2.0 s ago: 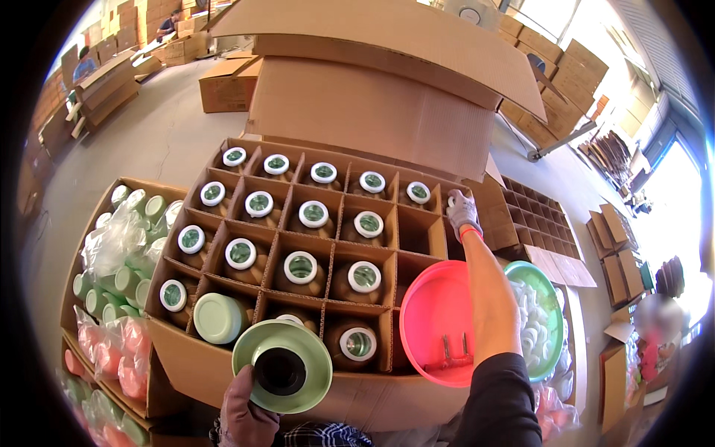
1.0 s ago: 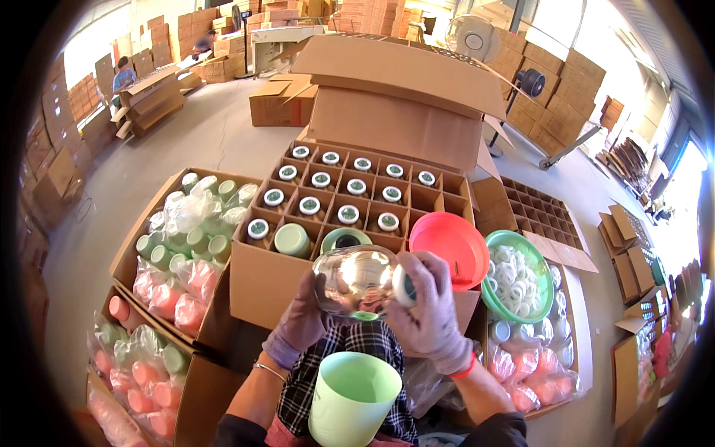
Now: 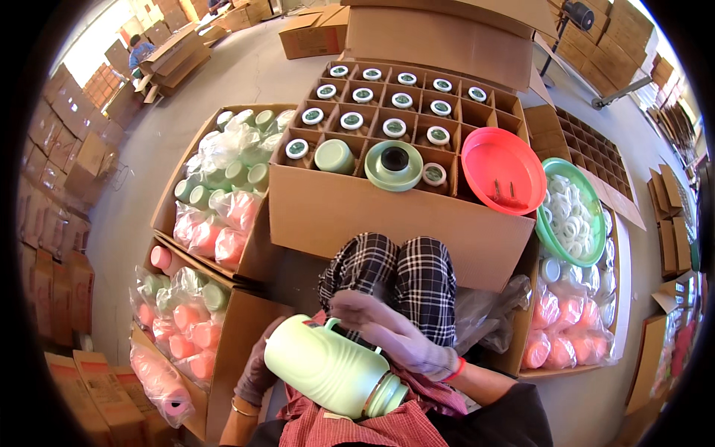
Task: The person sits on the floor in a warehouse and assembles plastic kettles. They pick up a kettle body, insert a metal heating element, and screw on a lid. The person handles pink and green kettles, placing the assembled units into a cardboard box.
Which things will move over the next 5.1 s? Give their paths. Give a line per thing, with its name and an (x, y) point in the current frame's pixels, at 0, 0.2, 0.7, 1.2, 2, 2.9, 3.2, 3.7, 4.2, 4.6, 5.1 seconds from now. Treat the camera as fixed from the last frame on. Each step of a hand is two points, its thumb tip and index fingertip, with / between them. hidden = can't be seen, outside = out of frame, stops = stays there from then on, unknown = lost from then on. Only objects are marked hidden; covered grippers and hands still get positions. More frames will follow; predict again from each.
green kettle body: (330, 367) (325, 371) (314, 324) (337, 269) (371, 330) (378, 352) (401, 354) (410, 351) (409, 316) (406, 307) (389, 273)
green kettle base with black plug: (393, 164) (393, 164) (393, 164) (393, 164) (379, 175) (382, 309) (440, 331) (466, 350) (468, 312) (464, 298) (433, 254)
shiny silver liner: (349, 309) (343, 315) (330, 331) (345, 325) (371, 316) hidden hidden hidden hidden hidden hidden
left hand: (271, 345)/(288, 320) (263, 349)/(292, 334) (289, 322)/(305, 303) (297, 265)/(303, 233) (360, 215)/(371, 205) (379, 344)/(390, 310) (366, 315)/(372, 296) (383, 339)/(387, 325) (379, 297)/(395, 281) (381, 283)/(388, 272) (335, 252)/(345, 246)
right hand: (363, 339)/(342, 307) (385, 414)/(364, 350) (322, 370)/(295, 291) (386, 334)/(410, 266) (399, 196)/(385, 161) (378, 289)/(369, 260) (434, 345)/(425, 304) (457, 324)/(445, 299) (448, 289)/(454, 257) (474, 283)/(457, 250) (500, 196)/(503, 183)

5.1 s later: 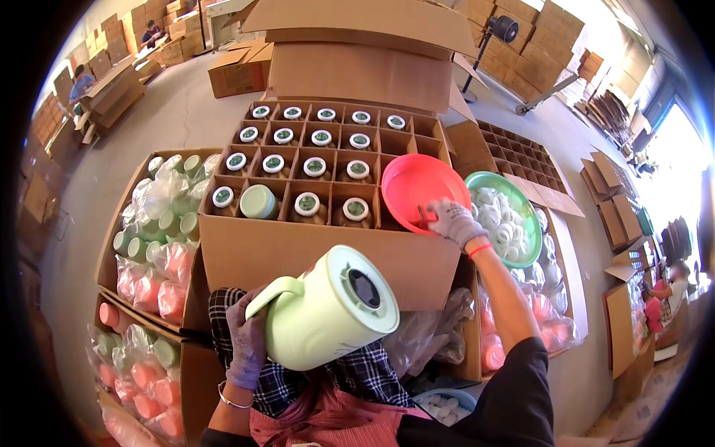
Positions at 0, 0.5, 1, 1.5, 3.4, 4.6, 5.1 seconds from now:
green kettle body: (324, 313) (322, 330) (337, 327) (289, 326) (240, 316) (187, 275) (179, 263)
green kettle base with black plug: (363, 288) (349, 313) (386, 312) (286, 258) hidden hidden hidden
green cup lid: (258, 202) (258, 202) (258, 202) (258, 202) (258, 202) (256, 201) (242, 255)
red two-pronged wrench: (429, 219) (405, 302) (402, 296) (421, 189) (435, 204) stops
left hand: (269, 299)/(278, 292) (291, 297)/(303, 305) (295, 311)/(297, 300) (275, 360)/(270, 342) (270, 361)/(274, 347) (204, 305)/(210, 286) (230, 310)/(229, 297)
right hand: (425, 219)/(427, 207) (401, 292)/(385, 283) (388, 312)/(394, 305) (421, 197)/(428, 191) (283, 338)/(311, 280) (249, 215)/(252, 189) (244, 286)/(242, 224)

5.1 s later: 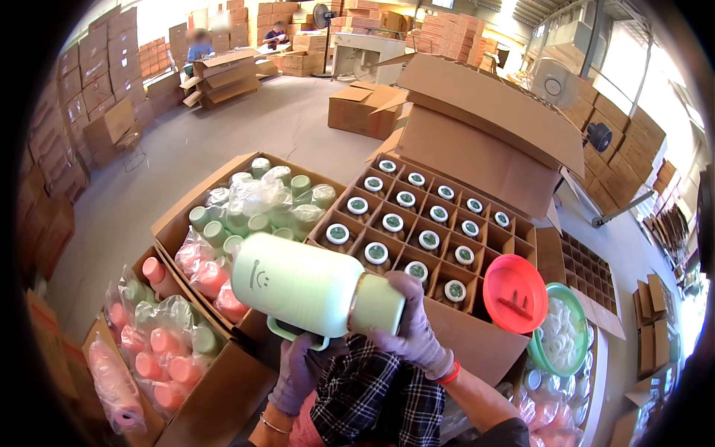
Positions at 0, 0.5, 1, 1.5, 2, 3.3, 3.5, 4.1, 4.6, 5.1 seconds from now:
green kettle body: (302, 286) (312, 311) (340, 305) (363, 324) (390, 304) hidden hidden (377, 440) (377, 440) (373, 434)
green cup lid: (378, 306) (424, 353) (439, 349) (429, 375) hidden hidden hidden (395, 390) stops
clear plastic bag: (259, 194) (259, 194) (259, 194) (259, 194) (259, 194) (257, 196) (271, 182) (391, 300) (391, 367) (385, 415)
left hand: (321, 343)/(325, 331) (328, 354)/(328, 332) (300, 338)/(316, 323) (310, 337)/(319, 355) (323, 341)/(342, 346) (255, 208)/(255, 203) (291, 206)/(294, 193) (363, 347)/(370, 331) (348, 433)/(344, 413) (304, 428)/(309, 424)
right hand: (365, 332)/(387, 280) (390, 384)/(433, 333) (427, 364)/(446, 317) (418, 384)/(406, 406) (446, 337)/(413, 328) (383, 331)/(373, 322) (375, 311)/(370, 297) (452, 330)/(450, 319) (421, 441)/(425, 432) outside

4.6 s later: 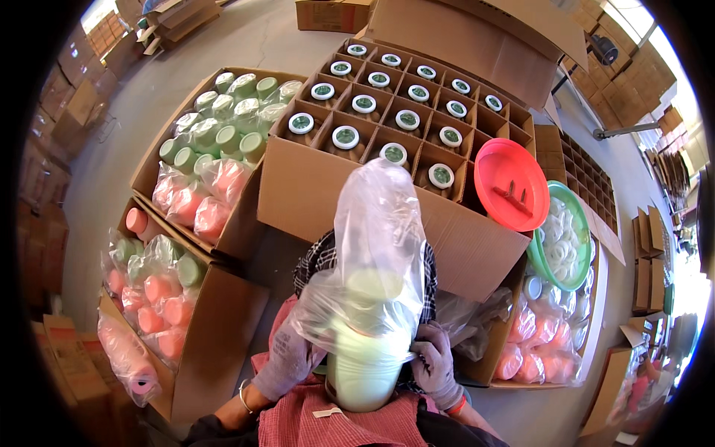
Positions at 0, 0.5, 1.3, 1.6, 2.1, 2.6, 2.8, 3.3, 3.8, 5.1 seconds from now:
green kettle body: (366, 358) (363, 348) (130, 260) (151, 236) stops
green cup lid: (374, 296) (384, 300) (172, 241) (142, 227) (149, 233) stops
clear plastic bag: (369, 268) (371, 327) (129, 256) (148, 231) (151, 236) stops
pink kettle body: (149, 231) (149, 231) (149, 231) (149, 231) (149, 231) (158, 233) (139, 226) (231, 161) (362, 261) (369, 350)
pink cup lid: (136, 220) (136, 220) (136, 220) (136, 220) (136, 220) (146, 227) (121, 213) (292, 212) (521, 196) (519, 202)
pink kettle base with black plug: hidden hidden hidden hidden hidden hidden hidden (156, 135) (384, 187) (383, 321)
left hand: (330, 351)/(324, 327) (281, 350)/(289, 344) (152, 287)/(154, 275) (166, 255)/(163, 256) (125, 222)/(127, 227) (159, 247)/(162, 248) (137, 236)/(143, 239) (239, 233)/(227, 220) (332, 311)/(339, 296) (329, 293)/(352, 282)
right hand: (410, 358)/(412, 348) (395, 413)/(397, 407) (224, 284)/(212, 271) (265, 268)/(251, 251) (229, 275)/(218, 263) (222, 269)/(205, 249) (230, 269)/(212, 248) (282, 237)/(280, 212) (509, 214)/(546, 189) (405, 368)/(414, 318)

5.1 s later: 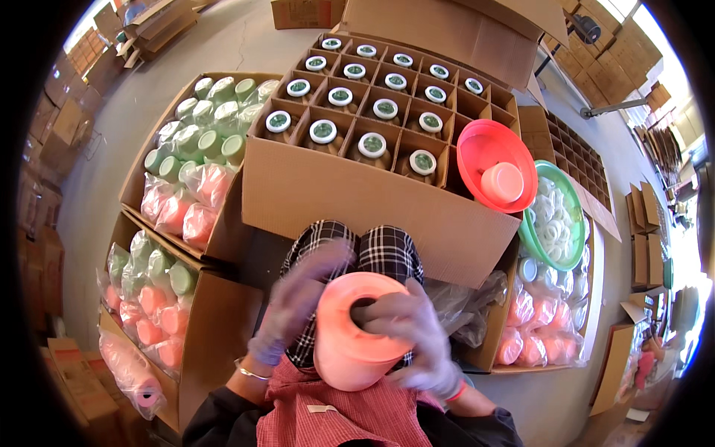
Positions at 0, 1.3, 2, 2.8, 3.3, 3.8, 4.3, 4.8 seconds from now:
pink kettle body: (357, 344) (365, 335) (365, 335) (363, 345) (287, 350) (278, 337) (278, 323) (320, 296)
pink kettle base with black plug: (364, 314) (367, 195) (358, 131) stops
shiny silver liner: (420, 165) (420, 165) (414, 154) (367, 281) (325, 314) (288, 341) (295, 310) (318, 315)
left hand: (309, 289)/(335, 277) (364, 216)/(356, 175) (367, 151)/(404, 158) (354, 294)/(368, 226) (258, 340)/(261, 311) (260, 323)/(270, 300) (264, 314)/(277, 294) (298, 302)/(309, 255)
right hand: (393, 361)/(398, 309) (377, 184)/(364, 201) (452, 156)/(453, 113) (422, 340)/(418, 304) (348, 390)/(324, 320) (304, 380)/(269, 304) (297, 358)/(288, 269) (363, 355)/(379, 316)

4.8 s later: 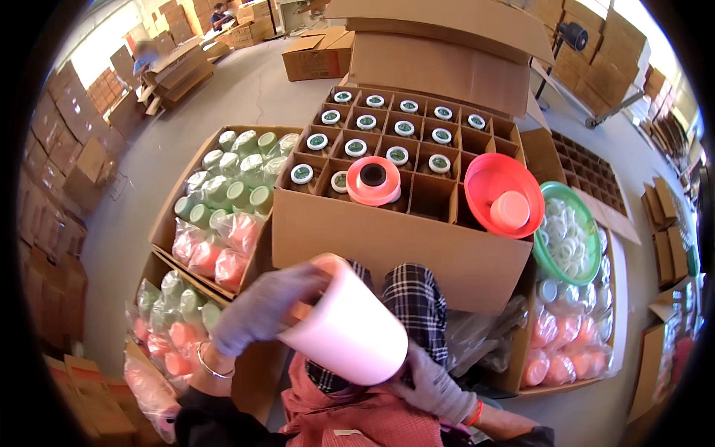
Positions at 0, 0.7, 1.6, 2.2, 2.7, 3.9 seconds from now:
pink kettle body: (346, 324) (377, 351) (385, 368) (376, 376) (380, 377) (404, 378)
pink kettle base with black plug: (373, 180) (364, 176) (381, 324) (375, 339) (382, 339) (470, 381)
shiny silver liner: (345, 342) (377, 345) hidden hidden hidden hidden
left hand: (327, 329)/(335, 289) (356, 263)/(362, 241) (366, 359)/(392, 325) (368, 364)/(383, 336) (375, 379)/(387, 334) (392, 348)/(394, 331)
right hand: (387, 379)/(401, 343) (374, 187)/(357, 171) (426, 273)/(414, 270) (368, 311)/(363, 304) (369, 333)/(355, 310) (465, 371)/(458, 326)

